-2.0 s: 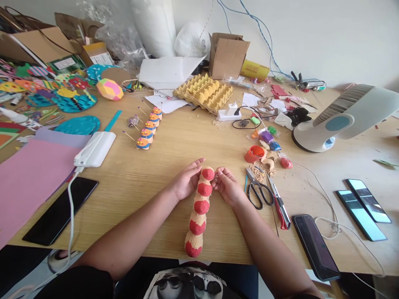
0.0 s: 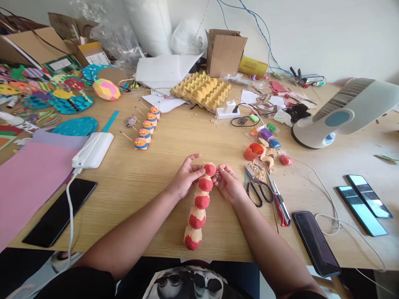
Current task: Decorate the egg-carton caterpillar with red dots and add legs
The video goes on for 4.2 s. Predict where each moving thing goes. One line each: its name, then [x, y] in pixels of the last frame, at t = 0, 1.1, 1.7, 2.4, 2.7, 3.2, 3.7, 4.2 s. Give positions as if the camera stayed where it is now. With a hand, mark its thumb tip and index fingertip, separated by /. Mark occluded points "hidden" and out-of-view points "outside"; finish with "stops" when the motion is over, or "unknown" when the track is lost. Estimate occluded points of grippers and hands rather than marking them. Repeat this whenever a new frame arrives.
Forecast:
egg-carton caterpillar with red dots: [201, 206] [198, 206] [200, 206] [198, 206] [199, 206] [193, 207] stops
left hand: [205, 170]/[200, 156] [203, 167]/[204, 158] [203, 167]/[204, 158] [202, 167]/[203, 156] [202, 167]/[203, 156] [205, 169]/[206, 157] stops
right hand: [220, 166]/[220, 170] [218, 169]/[219, 170] [218, 173]/[212, 163] [215, 176]/[209, 163] [223, 167]/[216, 165] [220, 170]/[217, 163] [218, 174]/[218, 166] [218, 172]/[220, 168]

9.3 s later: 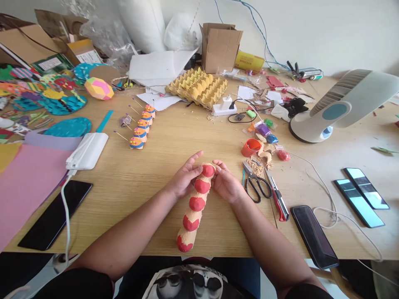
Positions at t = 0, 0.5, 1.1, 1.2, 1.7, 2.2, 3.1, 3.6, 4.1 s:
egg-carton caterpillar with red dots: [196, 207] [202, 204] [204, 204] [205, 204] [209, 202] [208, 202] [210, 204] [210, 214] [211, 214]
right hand: [216, 167]/[215, 163] [210, 171]/[209, 171] [213, 169]/[211, 170] [213, 169]/[211, 170] [213, 168]/[211, 170] [211, 168]/[210, 171] [214, 168]/[213, 171] [207, 177]/[208, 179] [206, 177]/[208, 179]

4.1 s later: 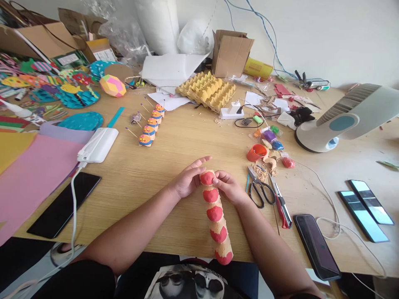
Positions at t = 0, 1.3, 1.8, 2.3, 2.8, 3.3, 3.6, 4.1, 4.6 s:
egg-carton caterpillar with red dots: [215, 216] [221, 215] [219, 213] [219, 213] [215, 214] [213, 211] [216, 207] [211, 207] [211, 202]
right hand: [212, 179]/[213, 181] [218, 171]/[218, 178] [219, 170]/[218, 177] [218, 171]/[217, 178] [215, 172]/[216, 179] [214, 174]/[213, 178] [216, 172]/[215, 175] [215, 172]/[214, 176] [218, 171]/[216, 172]

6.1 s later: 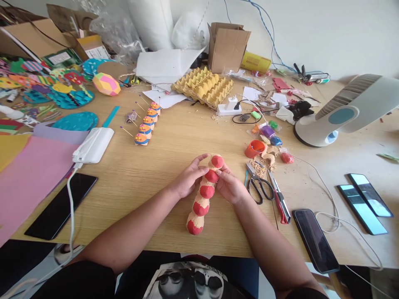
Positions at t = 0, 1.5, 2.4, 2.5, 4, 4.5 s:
egg-carton caterpillar with red dots: [206, 194] [211, 188] [210, 189] [211, 188] [208, 184] [206, 184]
right hand: [217, 170]/[216, 163] [217, 170]/[218, 157] [215, 171]/[215, 158] [216, 170]/[215, 158] [214, 171]/[217, 154] [213, 172]/[217, 153]

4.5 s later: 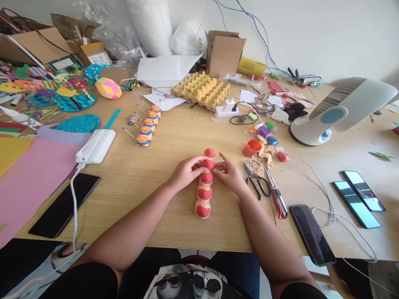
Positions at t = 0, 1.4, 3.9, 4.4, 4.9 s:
egg-carton caterpillar with red dots: [206, 182] [209, 174] stops
small bag of green clay: [269, 126] [269, 126] [269, 126] [274, 125] [306, 105]
left hand: [207, 168]/[209, 159] [206, 169]/[208, 161] [190, 155]/[196, 158] stops
right hand: [212, 170]/[216, 152] [219, 166]/[216, 162] unknown

